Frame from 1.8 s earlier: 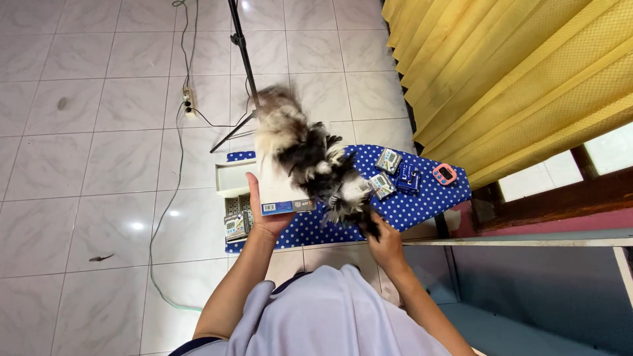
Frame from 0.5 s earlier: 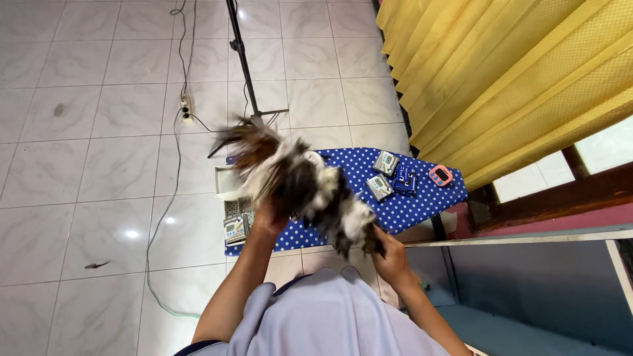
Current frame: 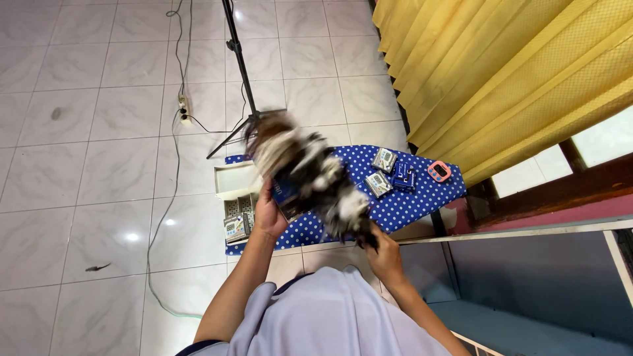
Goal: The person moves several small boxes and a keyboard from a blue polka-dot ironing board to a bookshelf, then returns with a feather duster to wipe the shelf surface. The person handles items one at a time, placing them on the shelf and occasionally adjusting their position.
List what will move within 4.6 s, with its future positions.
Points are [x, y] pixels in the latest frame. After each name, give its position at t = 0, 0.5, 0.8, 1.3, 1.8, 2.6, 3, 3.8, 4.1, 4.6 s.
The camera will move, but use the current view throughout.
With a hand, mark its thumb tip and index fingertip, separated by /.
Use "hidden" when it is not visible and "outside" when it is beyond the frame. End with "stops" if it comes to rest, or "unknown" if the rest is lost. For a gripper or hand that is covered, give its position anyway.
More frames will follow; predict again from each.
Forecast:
feather duster: [312, 178] [296, 190] [327, 180] [361, 223] outside outside outside outside outside outside
blue-covered book: [284, 193] [287, 191] [289, 190] [370, 272] outside outside outside outside outside outside
left hand: [268, 179]/[284, 171] [256, 183]/[282, 170] [267, 181]/[297, 172] [340, 206]/[368, 208] [458, 324]/[467, 318] outside outside outside outside outside
right hand: [366, 241]/[368, 220] [358, 258]/[355, 233] [368, 260]/[372, 238] [390, 326]/[405, 303] outside outside outside outside outside outside

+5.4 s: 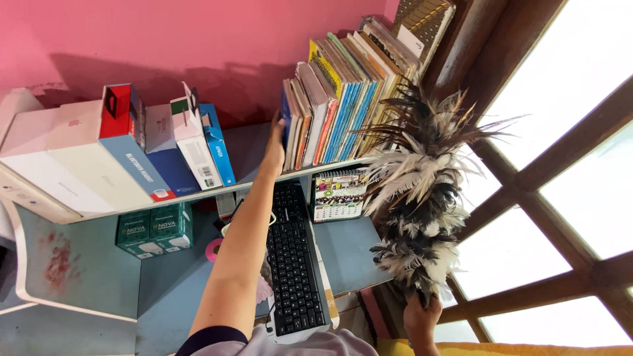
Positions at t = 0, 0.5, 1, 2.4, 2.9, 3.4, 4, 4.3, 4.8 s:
feather duster: [423, 193] [424, 192] [364, 209] outside outside outside outside outside outside
blue-covered book: [287, 121] [298, 117] [310, 132] stops
left hand: [280, 120]/[280, 108] [289, 115]/[283, 103] [296, 222]/[277, 197] outside outside outside outside outside outside
right hand: [414, 290]/[414, 283] [414, 289]/[414, 281] [380, 299]/[381, 292] outside outside outside outside outside outside

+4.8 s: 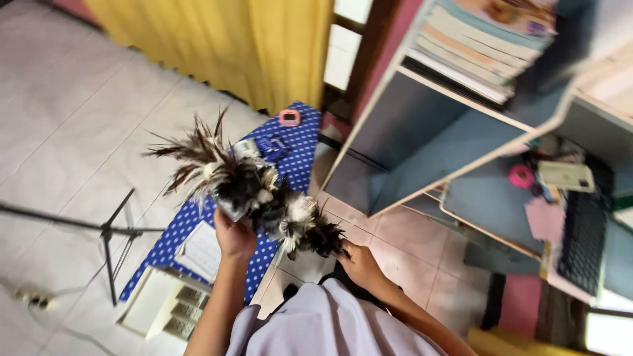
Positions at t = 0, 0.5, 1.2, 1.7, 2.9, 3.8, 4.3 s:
feather duster: [259, 196] [336, 192] [435, 223] [442, 210] outside outside outside
grey kitchen timer box: [230, 206] hidden hidden [424, 216] [509, 155] [527, 83] hidden
left hand: [220, 206]/[233, 187] [315, 196]/[324, 186] [410, 216]/[403, 198] [406, 203]/[410, 194] [497, 175]/[488, 146] [521, 102]/[525, 83] [519, 95]/[515, 77]
right hand: [334, 253]/[336, 250] [399, 271]/[401, 269] [497, 304]/[500, 292] [499, 296]/[501, 284] [627, 285]/[616, 288] outside outside

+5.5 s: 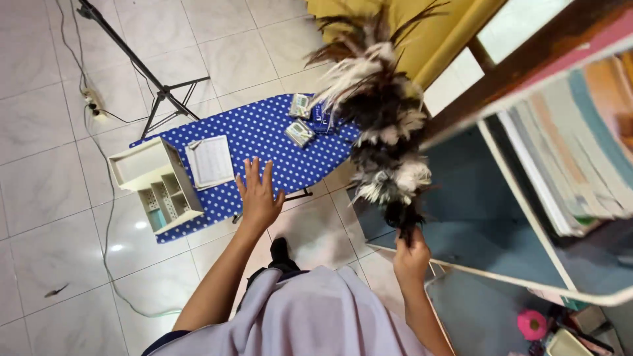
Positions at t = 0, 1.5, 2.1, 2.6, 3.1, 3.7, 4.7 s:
feather duster: [384, 124] [289, 126] [304, 99] [308, 108] [286, 108] [306, 89] [262, 119]
grey kitchen timer box: [300, 133] hidden [249, 123] [241, 132] [234, 125] [231, 131] hidden
left hand: [282, 192]/[268, 163] [266, 132]/[286, 131] [226, 124]/[249, 107] [238, 152]/[231, 108] [242, 156]/[219, 100] [240, 152]/[218, 106] [249, 142]/[193, 93]
right hand: [402, 236]/[402, 231] [357, 175]/[358, 172] [347, 180]/[349, 178] [348, 190]/[349, 187] [336, 193]/[337, 185] [343, 191]/[342, 181] [330, 197]/[328, 188]

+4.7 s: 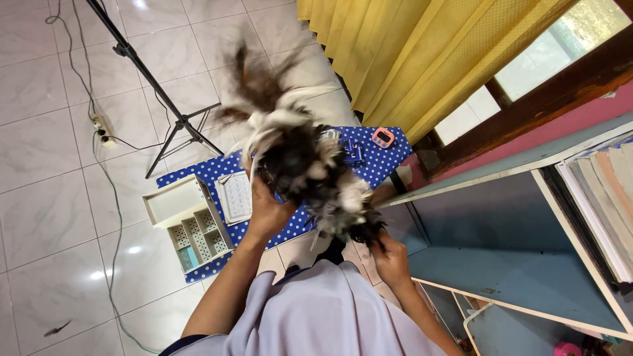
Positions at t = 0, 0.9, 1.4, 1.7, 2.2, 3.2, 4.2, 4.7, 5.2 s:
feather duster: [302, 158] [306, 160] [329, 157] [386, 148] [466, 221] outside outside outside outside
grey kitchen timer box: hidden hidden [294, 179] [304, 198] [426, 279] outside [615, 280] outside outside
left hand: [305, 191]/[255, 146] [297, 195]/[245, 149] [286, 200]/[268, 151] [293, 191]/[284, 154] [393, 269]/[400, 223] outside [581, 268]/[569, 251] [588, 263]/[577, 248] [604, 263]/[616, 253]
right hand: [374, 240]/[371, 230] [385, 243]/[384, 238] [393, 245]/[394, 236] [408, 254]/[408, 244] [471, 344]/[470, 342] outside outside outside outside

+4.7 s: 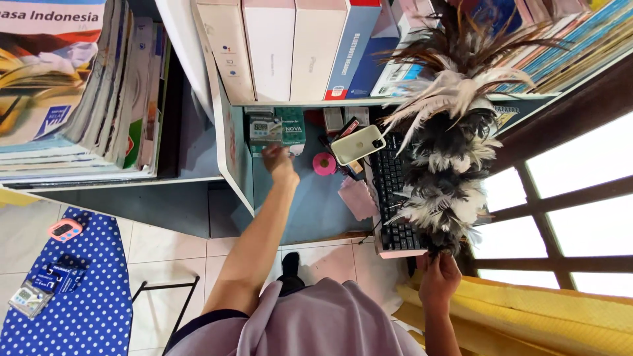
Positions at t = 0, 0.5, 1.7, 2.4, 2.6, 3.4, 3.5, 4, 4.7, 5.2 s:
feather duster: [450, 143] [448, 144] [208, 253] [94, 234] [103, 226] [119, 248] [120, 256] [189, 243] [261, 239] [303, 211]
blue card clip boxes: [58, 277] [58, 277] [58, 277] [58, 277] [58, 277] [105, 309] [106, 308] [130, 323] [208, 291] [247, 254]
left hand: [289, 146]/[278, 143] [291, 136]/[289, 123] [182, 332]/[132, 330] [108, 317]/[62, 307] [116, 307]/[72, 292] [133, 303]/[99, 307] [125, 310]/[105, 308] [126, 344]/[148, 298] [197, 283]/[228, 244] [265, 275]/[234, 225]
right hand: [435, 251]/[429, 252] [428, 252]/[422, 252] [318, 289]/[315, 283] [199, 274]/[196, 271] [199, 269]/[197, 264] [216, 282]/[211, 273] [220, 287]/[215, 279] [294, 292]/[293, 296] [352, 297]/[351, 294] [381, 284]/[380, 282]

